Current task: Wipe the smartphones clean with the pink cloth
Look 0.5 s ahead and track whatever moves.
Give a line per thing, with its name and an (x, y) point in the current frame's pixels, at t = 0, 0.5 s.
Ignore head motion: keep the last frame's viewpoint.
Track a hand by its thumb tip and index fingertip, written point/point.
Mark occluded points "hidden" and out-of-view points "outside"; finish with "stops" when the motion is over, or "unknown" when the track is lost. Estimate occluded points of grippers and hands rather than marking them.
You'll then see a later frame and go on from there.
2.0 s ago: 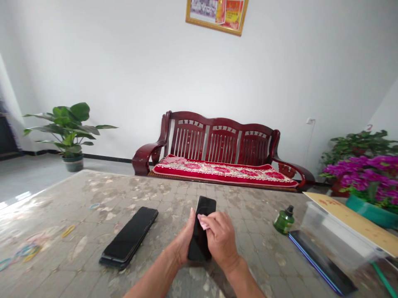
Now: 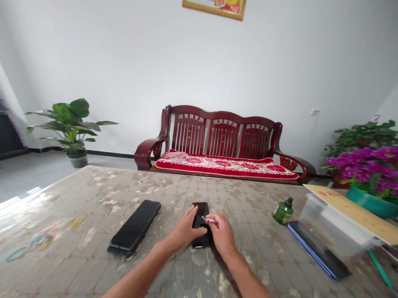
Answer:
small pink cloth: (210, 220) (207, 228)
left hand: (205, 231)/(200, 209) (198, 252)/(203, 255)
right hand: (209, 220)/(205, 221) (211, 225)/(204, 229)

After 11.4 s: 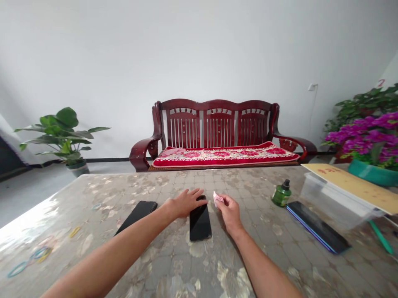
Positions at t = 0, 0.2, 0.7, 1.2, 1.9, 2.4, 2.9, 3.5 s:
black smartphone: (200, 218) (200, 218) (195, 219) (199, 242) (208, 232) stops
small pink cloth: (218, 199) (218, 198) (216, 199) (213, 210) (206, 210) (203, 210) (206, 212) (208, 210)
left hand: (186, 212)/(208, 202) (186, 214)/(207, 203) (189, 232)/(184, 212) (180, 274)/(197, 250) (203, 261)/(206, 244) (202, 260)/(205, 252) stops
right hand: (216, 200)/(215, 197) (217, 199)/(215, 197) (216, 201)/(214, 198) (212, 210)/(209, 211) (210, 207)/(207, 214) (205, 208)/(204, 216) (211, 211)/(207, 218) (212, 209)/(209, 216)

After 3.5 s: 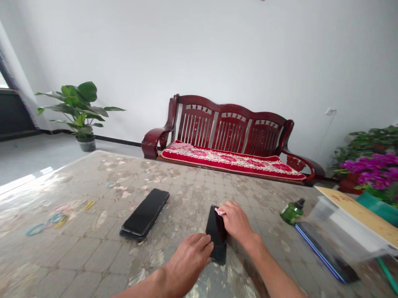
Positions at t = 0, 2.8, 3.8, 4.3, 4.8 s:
black smartphone: (216, 233) (212, 232) (204, 221) (202, 225) (205, 215)
small pink cloth: (220, 211) (238, 214) (212, 214) (209, 219) (220, 200)
left hand: (208, 258)/(213, 251) (218, 220)/(221, 222) (212, 224)/(212, 223) (211, 225)/(210, 226) (212, 219)/(212, 220)
right hand: (223, 211)/(219, 218) (236, 215)/(232, 211) (218, 215)/(209, 211) (216, 220)/(206, 216) (224, 200)/(216, 201)

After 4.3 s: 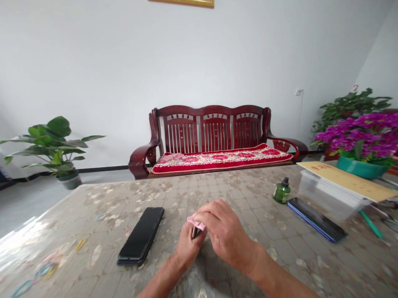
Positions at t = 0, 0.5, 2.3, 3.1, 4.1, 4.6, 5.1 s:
black smartphone: (197, 229) (199, 219) (194, 220) (212, 235) (216, 230) stops
small pink cloth: (196, 223) (207, 201) (213, 200) (203, 196) (214, 221) (209, 221) (209, 226)
left hand: (205, 227)/(205, 229) (205, 221)/(207, 222) (187, 210)/(188, 209) (202, 264)/(213, 239) (210, 252)/(216, 253) (211, 257)/(218, 256) (211, 255)/(216, 256)
right hand: (203, 221)/(193, 220) (210, 200)/(203, 203) (215, 200)/(211, 202) (205, 197)/(201, 197) (216, 217)/(212, 223) (212, 216)/(207, 222) (213, 221)/(207, 227)

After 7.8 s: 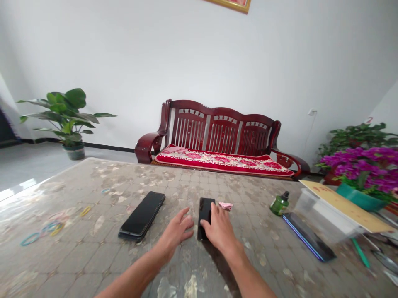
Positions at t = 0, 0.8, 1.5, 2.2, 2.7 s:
black smartphone: (206, 219) (199, 218) (218, 224) (303, 226) (301, 228)
right hand: (204, 222)/(211, 205) (201, 241)/(203, 207) (221, 246)/(224, 209) (304, 236)/(307, 214) (299, 239)/(304, 218)

